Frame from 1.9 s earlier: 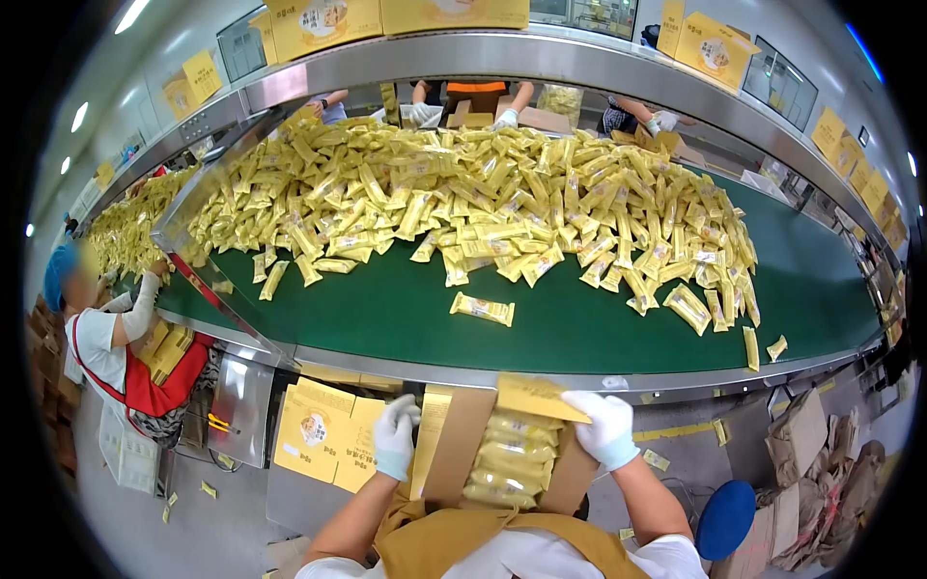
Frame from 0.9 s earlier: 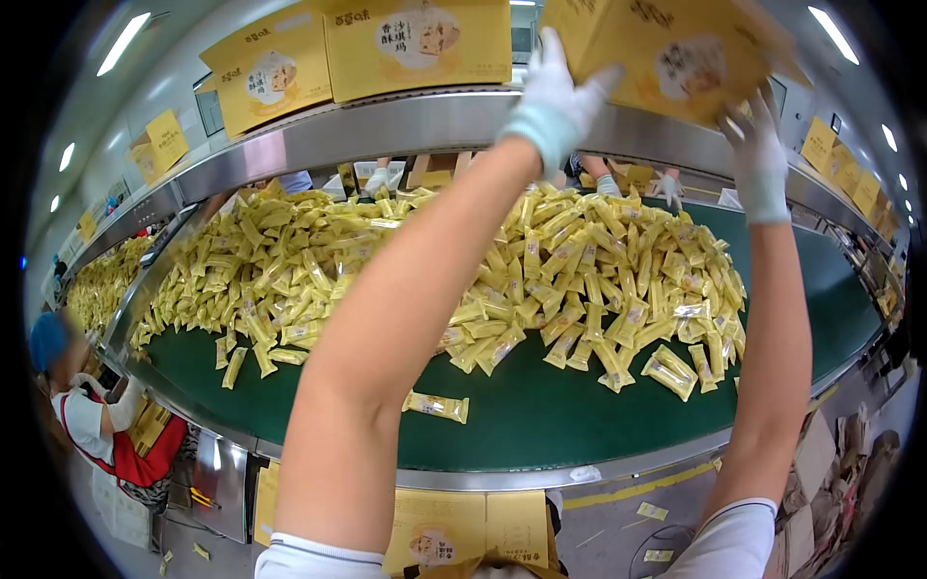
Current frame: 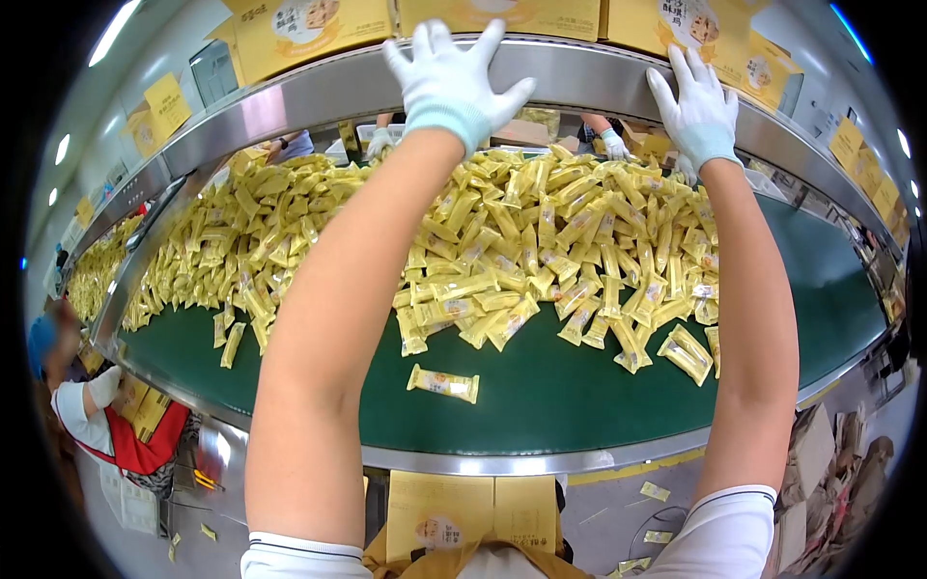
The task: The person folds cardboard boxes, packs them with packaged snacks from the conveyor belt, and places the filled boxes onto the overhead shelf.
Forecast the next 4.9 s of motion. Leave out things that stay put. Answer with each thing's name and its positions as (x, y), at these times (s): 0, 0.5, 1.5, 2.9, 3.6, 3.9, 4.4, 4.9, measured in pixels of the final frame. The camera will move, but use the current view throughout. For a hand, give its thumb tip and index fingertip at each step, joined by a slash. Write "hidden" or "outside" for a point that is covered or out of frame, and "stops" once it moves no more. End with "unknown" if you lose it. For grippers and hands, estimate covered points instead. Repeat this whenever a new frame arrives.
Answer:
stack of flat yellow boxes: (281, 524) (281, 524) (309, 496) (315, 483) (499, 471) (477, 428) (471, 486) (474, 520)
left hand: (521, 80)/(491, 20) (398, 509)/(375, 488) (306, 519)/(321, 521) (338, 569)/(326, 530) (401, 497)/(397, 453) (381, 461)/(378, 419) (366, 475)/(369, 450) (385, 502)/(402, 496)
right hand: (649, 76)/(673, 47) (571, 486)/(582, 481) (551, 505)/(551, 503) (421, 523)/(404, 499) (607, 492)/(605, 455) (576, 455)/(583, 415) (580, 485)/(572, 460) (555, 513)/(544, 503)

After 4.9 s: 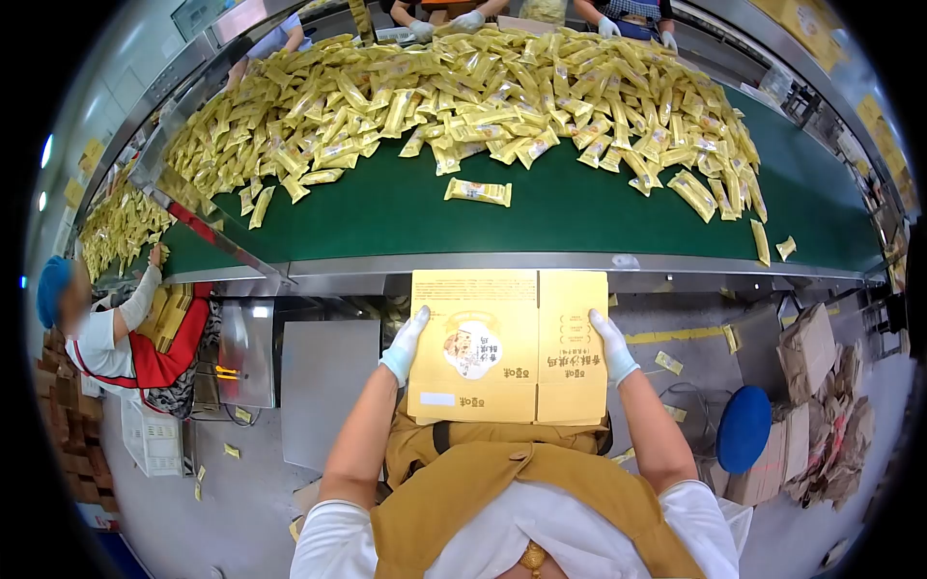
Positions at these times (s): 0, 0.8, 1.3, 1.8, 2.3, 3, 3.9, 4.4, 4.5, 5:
stack of flat yellow boxes: (508, 347) (510, 349) (510, 352) (507, 384) stops
yellow folding cardboard box: hidden hidden hidden (512, 338) (552, 312) (811, 288) (749, 212) (739, 186) (741, 182) (705, 171)
left hand: (425, 308)/(440, 311) (440, 311)/(438, 304) (444, 291)/(436, 291) (439, 300)/(414, 289) (459, 261)/(451, 236) (638, 275)/(656, 249) (638, 273)/(655, 248) (656, 270)/(673, 248) (662, 270)/(679, 248) (666, 274)/(677, 249)
right hand: (593, 312)/(579, 311) (586, 309)/(581, 304) (578, 291)/(578, 297) (580, 302)/(605, 297) (619, 354)/(609, 335) (799, 302)/(799, 305) (746, 229)/(751, 225) (722, 190)/(726, 187) (722, 188)/(728, 184) (677, 204)/(686, 195)

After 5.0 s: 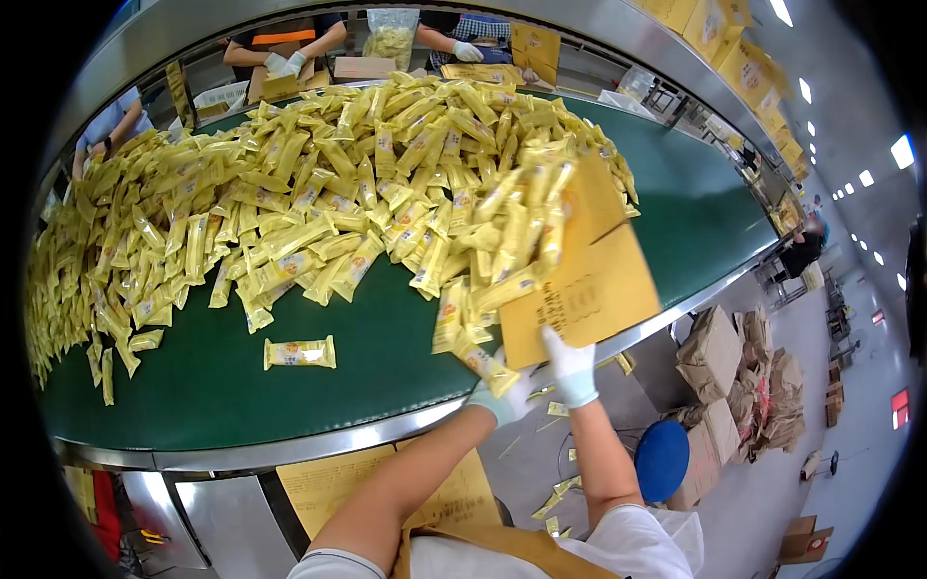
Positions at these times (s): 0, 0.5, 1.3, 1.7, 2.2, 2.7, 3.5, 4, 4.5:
yellow folding cardboard box: (579, 275) (383, 252) (642, 356) (551, 244) (545, 249) (433, 226) (453, 260) (447, 266) (349, 340)
left hand: (538, 395)/(549, 363) (403, 375)/(397, 331) (428, 443)/(434, 402) (461, 435)/(468, 381) (492, 383)/(505, 347) (419, 361)/(396, 344) (334, 403)/(269, 366) (421, 376)/(413, 340) (344, 420)/(336, 393)
right hand: (544, 331)/(554, 311) (413, 386)/(405, 333) (684, 397)/(679, 379) (553, 251)/(552, 241) (535, 271)/(541, 244) (411, 299)/(427, 252) (462, 387)/(466, 363) (453, 354)/(453, 328) (365, 438)/(363, 382)

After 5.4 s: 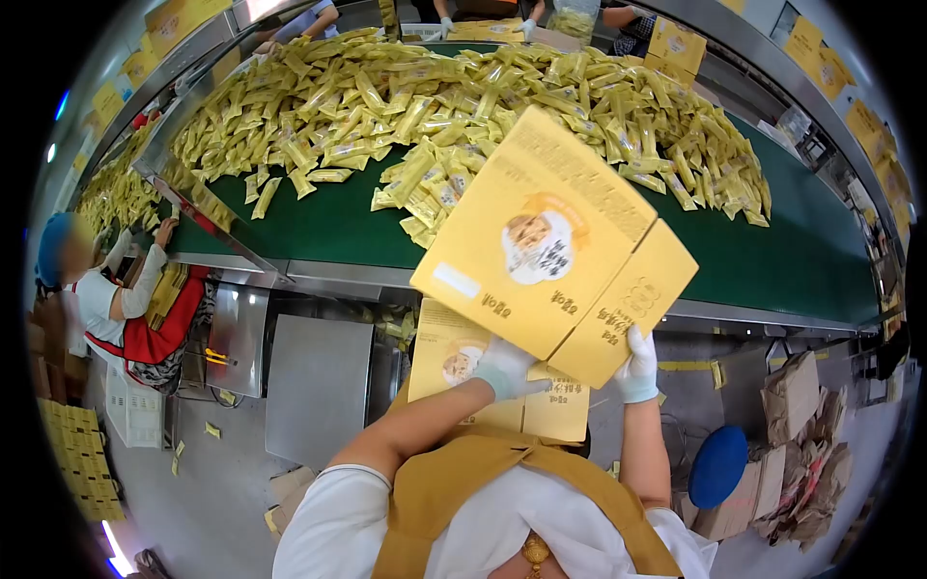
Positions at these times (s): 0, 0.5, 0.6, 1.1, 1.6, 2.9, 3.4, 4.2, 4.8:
yellow folding cardboard box: (558, 249) (539, 331) (538, 332) (569, 358) (539, 361) (514, 353) (537, 327) (506, 350) (505, 355)
left hand: (547, 380)/(549, 342) (436, 326)/(462, 303) (432, 359)/(468, 316) (468, 393)/(505, 394) (451, 443)/(477, 419) (519, 373)/(533, 300) (495, 322)/(481, 240) (461, 336)/(459, 331) (467, 265)/(477, 223)
right hand: (634, 328)/(629, 299) (635, 350)/(629, 318) (625, 329)/(627, 300) (674, 319)/(678, 299) (599, 353)/(603, 335) (533, 355)/(589, 279) (615, 327)/(605, 312) (545, 352)/(579, 298) (530, 251)/(531, 212)

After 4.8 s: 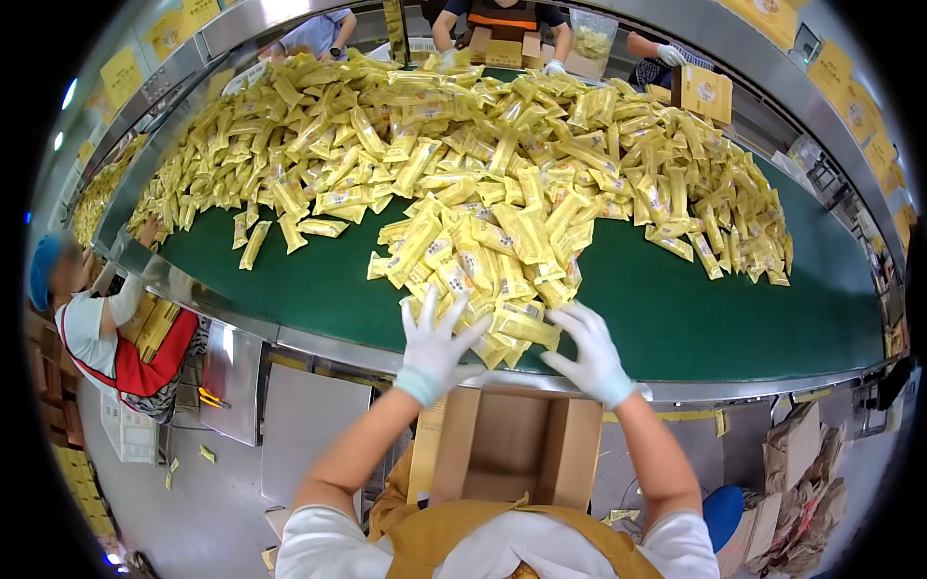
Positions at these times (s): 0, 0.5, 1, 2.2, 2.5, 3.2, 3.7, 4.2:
bunch of yellow snack packets: hidden (509, 297) (481, 350) (523, 300) (522, 309) (508, 335) (505, 326) (495, 310)
bunch of yellow snack packets: hidden (541, 276) (589, 347) (601, 300) (596, 329) (596, 295) (577, 331) (595, 277)
left hand: (475, 362)/(490, 319) (499, 311)/(506, 269) (457, 368)/(466, 331) (506, 315)/(523, 291) (507, 319)/(518, 303) (497, 359)/(511, 308) (517, 362)/(520, 302) (498, 335)/(479, 284)
right hand: (548, 357)/(553, 314) (541, 309)/(535, 261) (598, 368)/(600, 344) (602, 328)/(620, 313) (616, 342)/(616, 318) (593, 325)/(619, 284) (576, 356)/(596, 321) (585, 298)/(606, 275)

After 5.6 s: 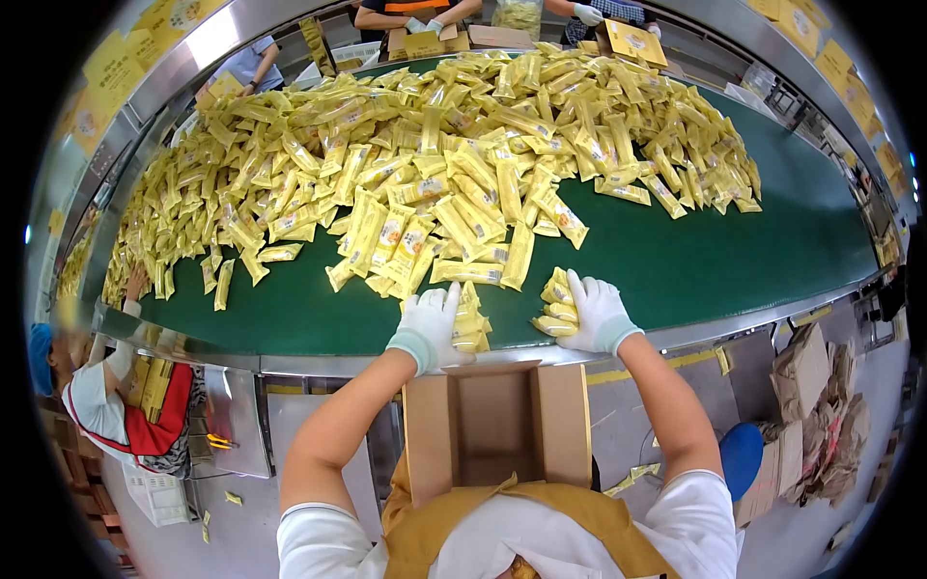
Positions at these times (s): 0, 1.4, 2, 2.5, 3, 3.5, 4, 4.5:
bunch of yellow snack packets: (463, 321) (492, 398) stops
bunch of yellow snack packets: (561, 305) (484, 470) (497, 452) stops
bunch of yellow snack packets: (406, 253) (406, 253) (401, 244) (422, 279) (420, 302) (437, 300) (429, 305) (422, 314)
bunch of yellow snack packets: (475, 269) (475, 269) (474, 266) (494, 291) (556, 306) (535, 308) (527, 288) (545, 305)
left hand: (470, 356)/(454, 281) (511, 425)/(517, 373) (440, 277)/(414, 238) (433, 316)/(422, 265) (413, 291)/(402, 268) (443, 306)/(420, 290) (428, 324)/(431, 301) (439, 344)/(409, 286)
right hand: (561, 339)/(574, 270) (485, 470)/(482, 459) (485, 293)/(480, 249) (507, 308)/(507, 266) (597, 302)/(614, 275) (548, 326)/(538, 305) (549, 307)/(546, 283) (556, 335)/(560, 272)

